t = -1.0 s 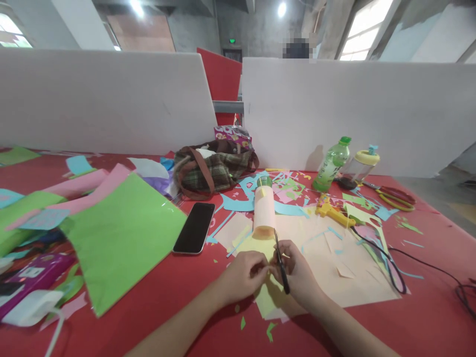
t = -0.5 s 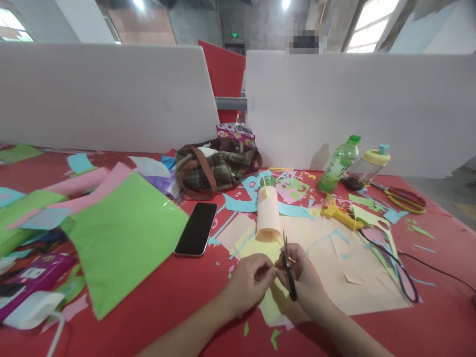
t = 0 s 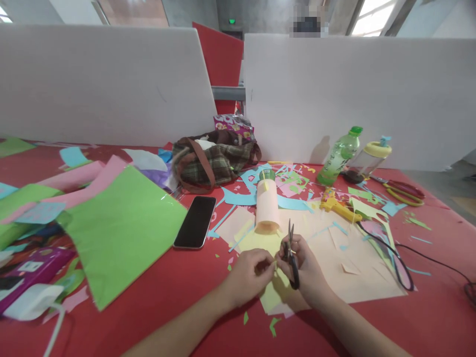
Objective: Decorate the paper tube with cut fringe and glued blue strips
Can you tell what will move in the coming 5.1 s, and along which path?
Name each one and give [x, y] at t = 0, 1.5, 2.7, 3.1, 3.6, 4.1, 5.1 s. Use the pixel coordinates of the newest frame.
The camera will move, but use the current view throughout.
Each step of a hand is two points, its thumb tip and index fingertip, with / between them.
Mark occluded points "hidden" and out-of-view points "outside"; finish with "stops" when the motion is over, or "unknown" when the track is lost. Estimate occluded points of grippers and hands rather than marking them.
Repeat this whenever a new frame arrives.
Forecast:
black-handled scissors: [291, 256] [276, 267] [288, 255] stops
small yellow paper piece: [275, 262] [258, 238] [281, 233] [280, 229] [280, 228] [282, 230] [284, 232]
left hand: [274, 266]/[272, 276] [260, 237]/[256, 248] [279, 230]/[279, 240] [278, 230]/[276, 239] [280, 230]/[275, 240] [282, 233]/[278, 242] [283, 235]/[280, 246]
right hand: [276, 260]/[285, 245] [275, 277]/[268, 256] [285, 262]/[280, 244] [290, 265]/[280, 252] [287, 268]/[281, 253] [292, 268]/[282, 252] [291, 268]/[281, 250]

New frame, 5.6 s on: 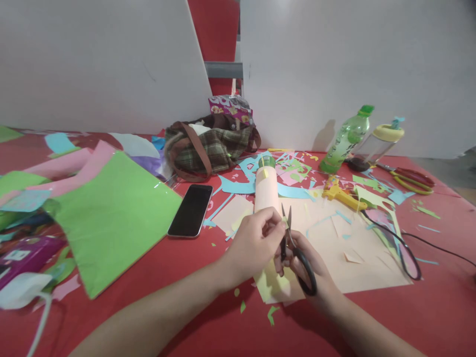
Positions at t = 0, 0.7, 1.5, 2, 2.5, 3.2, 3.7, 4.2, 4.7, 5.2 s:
black-handled scissors: [291, 246] [291, 247] [286, 251] [285, 249] [302, 246] [302, 244] [292, 245] [289, 248] [290, 244] [292, 245]
small yellow paper piece: [285, 221] [286, 223] [277, 224] [273, 217] [281, 257] [284, 252] [281, 221] [280, 218] [282, 221] [284, 222]
left hand: [284, 225]/[282, 235] [287, 226]/[283, 237] [276, 226]/[272, 237] [268, 227]/[262, 235] [272, 259]/[267, 263] [279, 252]/[276, 260] [280, 224]/[277, 235] [280, 218]/[278, 230] [280, 224]/[279, 235] [284, 225]/[282, 236]
right hand: [293, 258]/[280, 238] [295, 258]/[281, 238] [290, 265]/[279, 246] [284, 259]/[280, 242] [283, 255]/[292, 236] [284, 252]/[294, 235] [284, 256]/[285, 233] [296, 264]/[279, 235] [301, 261]/[281, 234] [295, 256]/[281, 232]

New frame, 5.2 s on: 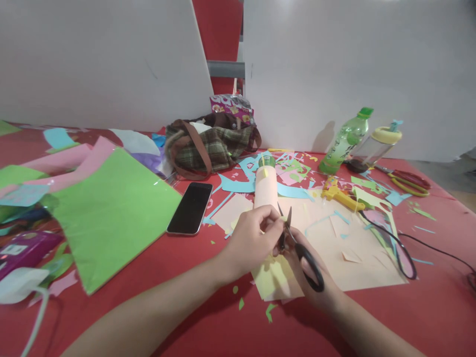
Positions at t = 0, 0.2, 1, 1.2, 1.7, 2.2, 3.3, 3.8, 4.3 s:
black-handled scissors: [292, 242] [291, 242] [292, 243] [292, 243] [291, 245] [288, 245] [301, 237] stops
small yellow paper piece: [283, 219] [283, 219] [284, 221] [284, 220] [283, 220] [281, 219] [281, 250] [282, 249] [284, 245]
left hand: [283, 222]/[281, 233] [285, 222]/[281, 233] [284, 225]/[280, 238] [284, 224]/[280, 237] [284, 222]/[282, 235] [276, 223]/[276, 233] [274, 252]/[268, 259] [277, 250]/[274, 260] [278, 250]/[273, 259]
right hand: [294, 253]/[280, 229] [300, 256]/[281, 231] [300, 259]/[282, 232] [299, 257]/[281, 232] [299, 257]/[280, 232] [294, 258]/[280, 236] [284, 251]/[293, 228] stops

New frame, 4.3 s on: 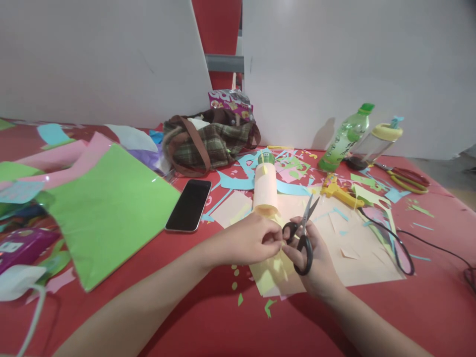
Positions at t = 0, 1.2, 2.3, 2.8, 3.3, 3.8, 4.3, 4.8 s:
black-handled scissors: [302, 232] [288, 241] [286, 242] [287, 239] [296, 235] [298, 234] [304, 232] [290, 236]
small yellow paper piece: [283, 242] [280, 217] [278, 216] [277, 217] [280, 247] [281, 245] [285, 242] [279, 214]
left hand: [277, 246]/[272, 256] [278, 220]/[278, 230] [275, 218]/[274, 229] [273, 221]/[271, 231] [269, 252]/[266, 255] [274, 248]/[273, 256] [283, 245]/[275, 252] [276, 219]/[273, 228]
right hand: [284, 245]/[292, 223] [296, 253]/[278, 232] [290, 252]/[277, 235] [289, 252]/[281, 230] [280, 248]/[288, 227] [282, 247]/[290, 227] [286, 243]/[296, 224] [287, 247]/[284, 226]

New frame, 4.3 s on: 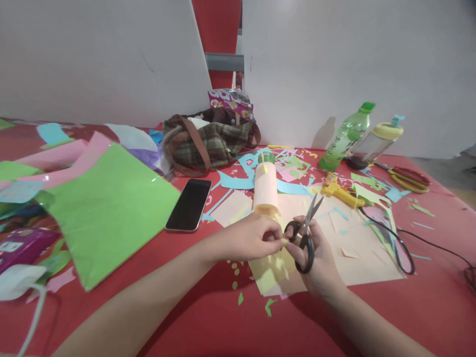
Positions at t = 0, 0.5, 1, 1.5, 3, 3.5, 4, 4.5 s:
black-handled scissors: [304, 231] [290, 235] [287, 239] [289, 238] [290, 238] [289, 239] [288, 239] [285, 241]
small yellow paper piece: [285, 241] [279, 213] [279, 215] [281, 215] [283, 217] [282, 216] [280, 215] [275, 216]
left hand: [283, 244]/[275, 251] [277, 218]/[273, 228] [276, 218]/[278, 226] [280, 220]/[279, 229] [283, 220]/[282, 231] [282, 219]/[280, 231] [279, 219]/[278, 230] [275, 220]/[270, 229]
right hand: [286, 243]/[296, 223] [287, 246]/[284, 226] [295, 255]/[278, 229] [297, 254]/[279, 229] [302, 250]/[280, 234] [298, 249]/[280, 233] [295, 251]/[278, 233] [289, 256]/[276, 236]

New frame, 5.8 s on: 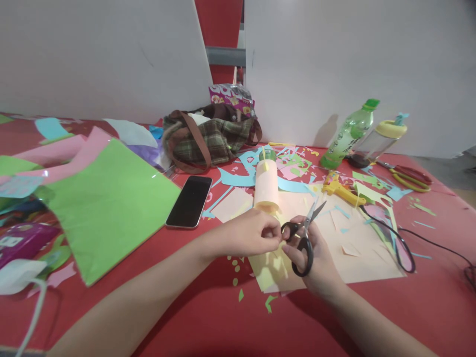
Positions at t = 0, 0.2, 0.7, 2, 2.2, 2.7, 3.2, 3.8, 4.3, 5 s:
black-handled scissors: [304, 233] [306, 232] [292, 234] [290, 236] [290, 236] [289, 237] [286, 240] [300, 236] [304, 233] [292, 234]
small yellow paper piece: [282, 243] [283, 241] [280, 213] [283, 213] [284, 213] [282, 213] [277, 213] [279, 247] [281, 244] [280, 215]
left hand: [276, 242]/[273, 250] [277, 243]/[274, 252] [278, 218]/[276, 230] [280, 219]/[281, 231] [281, 218]/[283, 229] [280, 217]/[281, 229] [272, 216]/[271, 227] [271, 250]/[271, 261] [273, 243]/[276, 254] [279, 219]/[277, 230]
right hand: [284, 243]/[293, 224] [285, 242]/[295, 224] [285, 247]/[284, 223] [297, 248]/[279, 226] [296, 246]/[280, 225] [294, 247]/[279, 229] [287, 252]/[277, 235] [281, 248]/[289, 227] [284, 243]/[293, 224] [288, 245]/[283, 224]

